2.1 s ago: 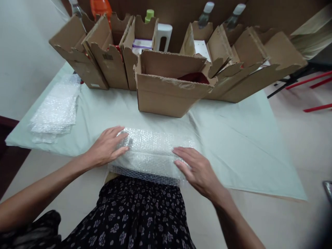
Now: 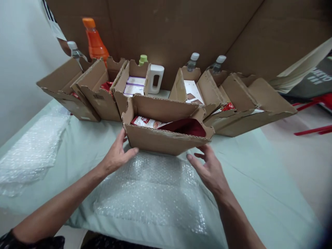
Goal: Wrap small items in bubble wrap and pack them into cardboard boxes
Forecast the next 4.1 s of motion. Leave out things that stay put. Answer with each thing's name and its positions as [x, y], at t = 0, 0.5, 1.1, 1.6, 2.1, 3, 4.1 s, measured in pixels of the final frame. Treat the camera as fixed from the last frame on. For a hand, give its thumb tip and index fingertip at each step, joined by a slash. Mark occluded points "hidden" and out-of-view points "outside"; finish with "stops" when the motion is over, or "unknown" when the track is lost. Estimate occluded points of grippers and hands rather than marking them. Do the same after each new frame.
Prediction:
long bubble wrap sheet: [151, 192] [151, 192] [146, 201] [145, 198] [151, 206] [124, 200] [111, 176]
cardboard box with maroon and white pouches: [165, 130] [166, 138] [161, 130] stops
left hand: [138, 148]/[130, 125] [139, 157]/[134, 134] [130, 179]/[132, 159] [119, 235]/[132, 206] [105, 189]/[104, 188] [104, 151]/[105, 133] [109, 204]/[114, 194]
right hand: [187, 155]/[193, 141] [181, 155]/[182, 150] [166, 188]/[169, 171] [197, 218]/[185, 210] [202, 209]/[200, 212] [153, 243]/[155, 201] [129, 208]/[118, 195]

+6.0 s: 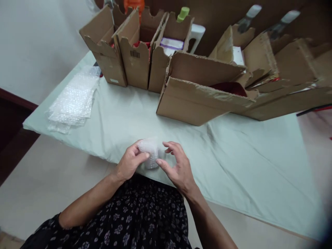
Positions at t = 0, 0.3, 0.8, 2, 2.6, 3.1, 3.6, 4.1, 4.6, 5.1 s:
long bubble wrap sheet: [149, 152] [170, 162] [275, 80] [214, 58] stops
cardboard box with maroon and white pouches: [200, 93] [200, 93] [204, 93] [202, 97] [181, 114] [210, 101] [185, 116] [193, 99] [209, 92] [219, 65]
left hand: [153, 154]/[153, 142] [166, 161]/[168, 134] [186, 96]/[193, 99] [175, 106]/[166, 84] [157, 132]/[147, 117] [168, 126]/[151, 96] [166, 156]/[151, 127] [178, 156]/[179, 130] [191, 151]/[199, 126] [203, 117]/[201, 96]
right hand: [155, 159]/[158, 146] [173, 159]/[172, 156] [283, 66]/[283, 57] [227, 118]/[231, 106] [201, 140]/[203, 127] [220, 133]/[221, 120] [209, 118]/[208, 102] [219, 84]/[215, 73] [219, 100]/[210, 92] [205, 113]/[199, 106]

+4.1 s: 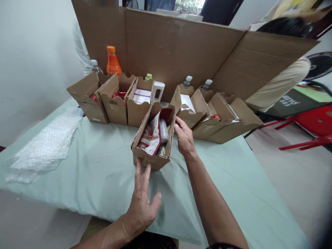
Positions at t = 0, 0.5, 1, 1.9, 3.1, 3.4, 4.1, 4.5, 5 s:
cardboard box with maroon and white pouches: [155, 138] [162, 132] [164, 114] [166, 108] [164, 96] stops
cardboard box with purple and white packs: [140, 102] [140, 102] [140, 102] [140, 102] [142, 100] [137, 115] [169, 172] [175, 136] [178, 134]
left hand: [154, 190]/[150, 164] [166, 183]/[166, 158] [172, 147]/[167, 130] [159, 133]/[156, 120] [144, 157]/[145, 144] [124, 167]/[125, 158] [138, 182]/[136, 163] [151, 148]/[148, 131] [60, 161]/[62, 153]
right hand: [174, 124]/[172, 115] [178, 134]/[172, 128] [173, 144]/[169, 137] [188, 115]/[186, 114] [146, 108]/[144, 104] [148, 129]/[146, 130] [183, 196]/[184, 185] [183, 154]/[187, 148] [178, 161]/[182, 157]

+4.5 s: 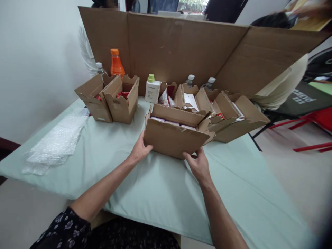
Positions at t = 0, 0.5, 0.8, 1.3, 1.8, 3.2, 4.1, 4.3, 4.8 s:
small bubble wrap sheet: hidden [53, 139] [56, 136] [52, 138] hidden [138, 192] [146, 191] [148, 191] [147, 196]
left hand: [152, 145]/[150, 129] [68, 156]/[70, 149] [43, 146]/[43, 144] [36, 141]/[33, 139] unknown
right hand: [184, 151]/[188, 146] [179, 159]/[183, 155] [178, 159]/[183, 156] [178, 159]/[182, 156] [178, 160]/[182, 155] [154, 188]/[156, 177] [167, 177]/[167, 183] [168, 164]/[167, 165] [171, 194]/[166, 184]

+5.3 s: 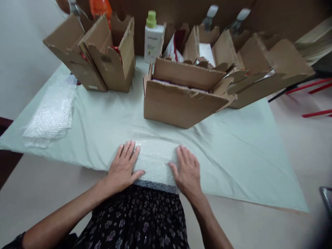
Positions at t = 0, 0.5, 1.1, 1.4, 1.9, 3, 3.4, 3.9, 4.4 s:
small bubble wrap sheet: [155, 165] [157, 163] [155, 151] [156, 150] [155, 146] [158, 159] [201, 104] [189, 86] [185, 88]
left hand: [142, 170]/[140, 148] [129, 175]/[142, 167] [132, 153]/[132, 156] [134, 146]/[131, 150] [154, 167]/[155, 147] [133, 140]/[136, 135] [143, 86]/[153, 82] [155, 73]/[159, 77] [171, 71]/[165, 74]
right hand: [171, 162]/[176, 147] [179, 184]/[170, 172] [180, 162]/[177, 165] [179, 153]/[178, 155] [158, 160]/[157, 147] [187, 159]/[187, 143] [249, 109]/[244, 99] [219, 91]/[210, 91] [210, 99]/[206, 97]

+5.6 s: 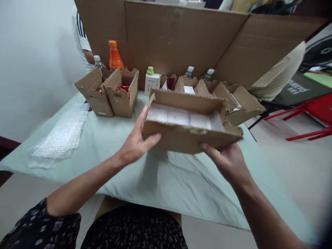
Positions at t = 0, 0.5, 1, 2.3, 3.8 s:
cardboard box with purple and white packs: [187, 124] [147, 129] [131, 121] [145, 96] [145, 96]
cardboard box with red snack bags: [122, 93] [122, 93] [122, 93] [122, 93] [164, 152]
left hand: [157, 132]/[146, 103] [135, 156]/[114, 128] [137, 157]/[117, 137] [136, 141]/[134, 127] [129, 170]/[131, 154]
right hand: [196, 140]/[198, 131] [167, 138]/[167, 125] [149, 112]/[148, 93] [149, 127]/[147, 123] [179, 178]/[182, 168]

